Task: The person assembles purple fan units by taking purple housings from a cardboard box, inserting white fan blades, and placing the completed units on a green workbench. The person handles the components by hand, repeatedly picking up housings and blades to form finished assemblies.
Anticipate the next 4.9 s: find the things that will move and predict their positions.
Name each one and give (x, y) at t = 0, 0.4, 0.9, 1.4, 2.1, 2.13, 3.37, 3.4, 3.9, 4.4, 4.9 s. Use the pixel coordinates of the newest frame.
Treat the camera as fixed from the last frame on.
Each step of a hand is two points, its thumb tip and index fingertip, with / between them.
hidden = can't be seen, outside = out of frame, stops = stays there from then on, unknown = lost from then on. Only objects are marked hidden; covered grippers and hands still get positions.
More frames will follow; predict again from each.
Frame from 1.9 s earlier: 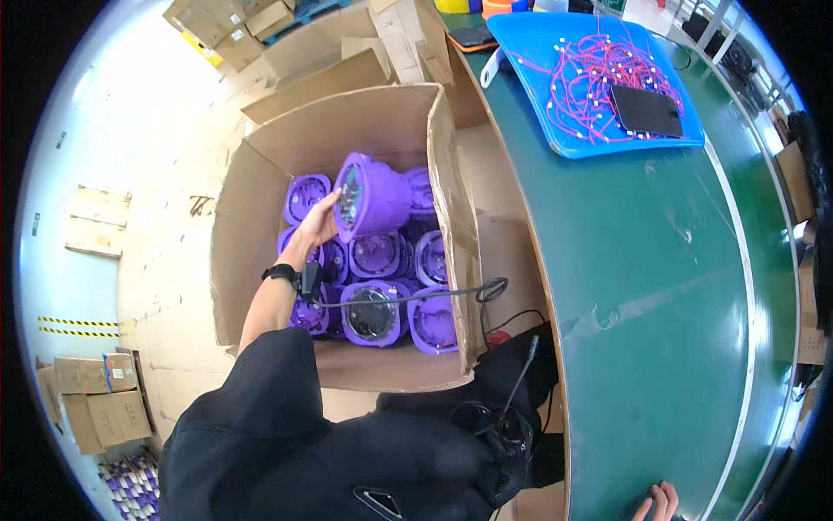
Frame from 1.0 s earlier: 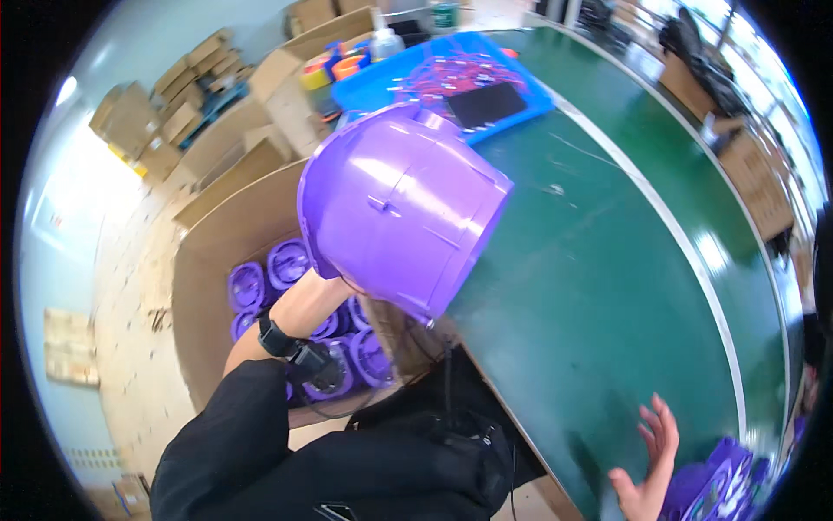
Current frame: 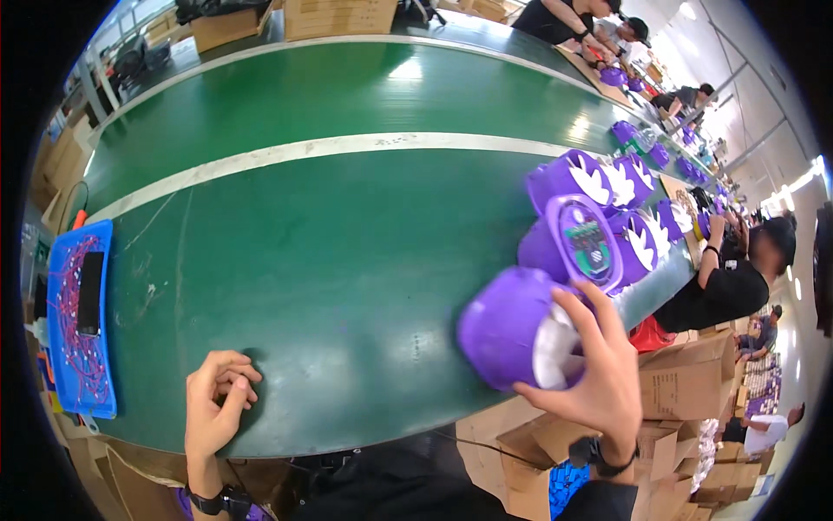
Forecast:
purple fan housing with white blades: (523, 331) (588, 334) (598, 298) stops
purple fan housing with white blades: outside outside outside outside outside outside (118, 274) stops
purple fan housing with white blades: (251, 505) (251, 505) (251, 505) (251, 505) (251, 505) (251, 505) (251, 505) (251, 505) (251, 505) (287, 470) outside
left hand: (244, 377)/(245, 363) (248, 386)/(253, 379) (149, 456)/(153, 455) (290, 510)/(277, 489) outside outside (161, 393)/(129, 367) (156, 376)/(107, 330) (116, 419)/(105, 409) (277, 471)/(261, 455) outside
right hand: (532, 389)/(566, 300) (595, 348)/(623, 307) (581, 345)/(582, 331) (449, 311)/(446, 298) (452, 310)/(449, 302) (452, 310)/(450, 302) (457, 333)/(447, 335) (458, 330)/(447, 334) (451, 327)/(445, 321) (457, 300)/(455, 295) (451, 305)/(448, 301)

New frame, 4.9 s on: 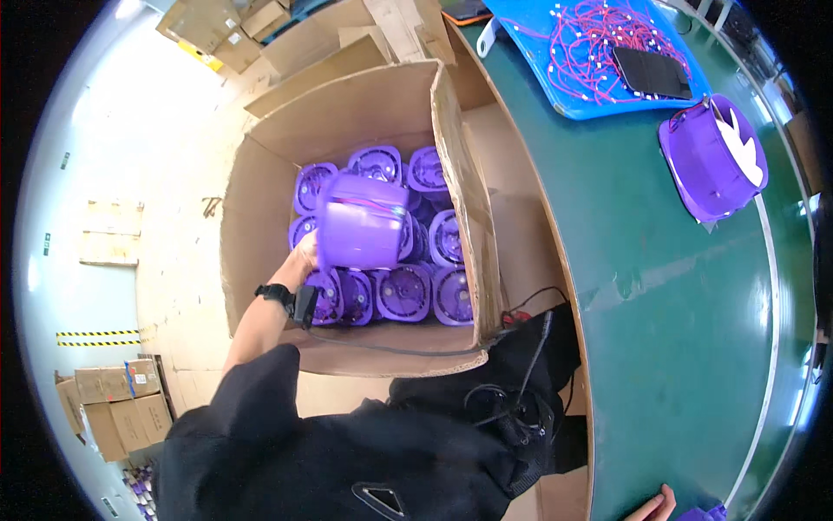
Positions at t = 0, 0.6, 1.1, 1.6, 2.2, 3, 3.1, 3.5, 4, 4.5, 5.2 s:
purple fan housing with white blades: (362, 223) (566, 291) (789, 385) hidden hidden (723, 442) (729, 417) (666, 400) (668, 215) (683, 208) (683, 208)
purple fan housing with white blades: (303, 231) (303, 231) (303, 231) (303, 231) (303, 231) (303, 231) (303, 231) (303, 231) (303, 231) (303, 231) (339, 217)
left hand: (341, 224)/(359, 216) (542, 132)/(574, 120) (785, 320)/(792, 283) unknown
right hand: (665, 495)/(665, 489) outside/(725, 458) unknown

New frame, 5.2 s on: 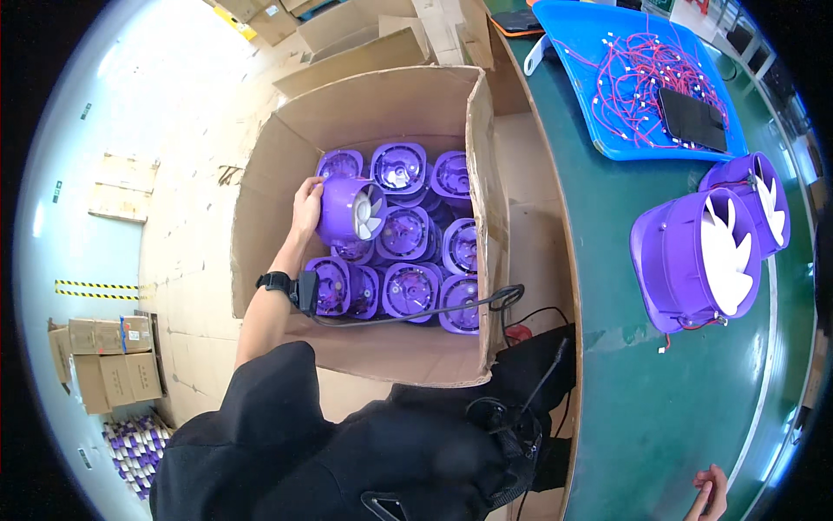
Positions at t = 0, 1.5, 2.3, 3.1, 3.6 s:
purple fan housing with white blades: (351, 212) (324, 228) (324, 228) (324, 228) hidden
purple fan housing with white blades: (398, 171) (486, 170) hidden (757, 458) hidden
purple fan housing with white blades: (340, 167) (340, 167) (334, 180) (352, 120) (699, 370)
left hand: (319, 186)/(324, 181) (420, 170)/(454, 151) (356, 163)/(342, 159) (307, 109)/(315, 99) (613, 177)/(647, 166)
right hand: (712, 479)/(712, 467) (716, 508)/(740, 439) unknown

